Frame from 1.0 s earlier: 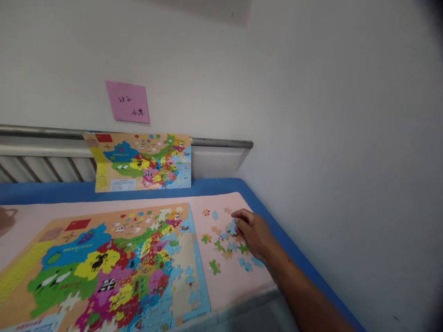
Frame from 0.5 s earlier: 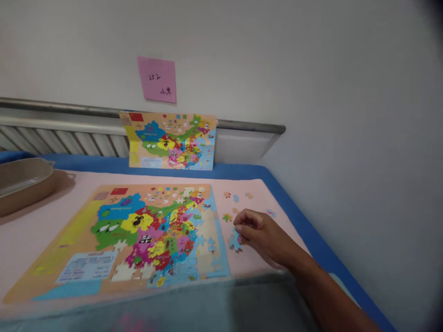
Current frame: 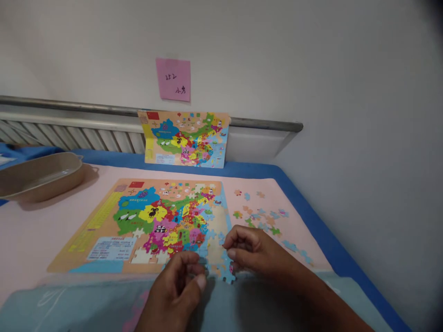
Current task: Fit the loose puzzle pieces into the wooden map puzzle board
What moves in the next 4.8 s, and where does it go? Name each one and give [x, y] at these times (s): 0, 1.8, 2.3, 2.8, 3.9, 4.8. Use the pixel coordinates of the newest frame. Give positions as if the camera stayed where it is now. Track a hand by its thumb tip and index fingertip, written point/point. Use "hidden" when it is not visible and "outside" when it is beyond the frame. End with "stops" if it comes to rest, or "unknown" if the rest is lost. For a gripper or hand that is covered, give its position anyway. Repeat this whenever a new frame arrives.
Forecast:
light blue puzzle piece: [226, 268] [221, 274] [218, 278] stops
right hand: [226, 252]/[226, 250] [231, 288]/[221, 271] [228, 286]/[219, 273] [223, 273]/[217, 266] [220, 257]/[219, 262] [222, 266]/[217, 266]

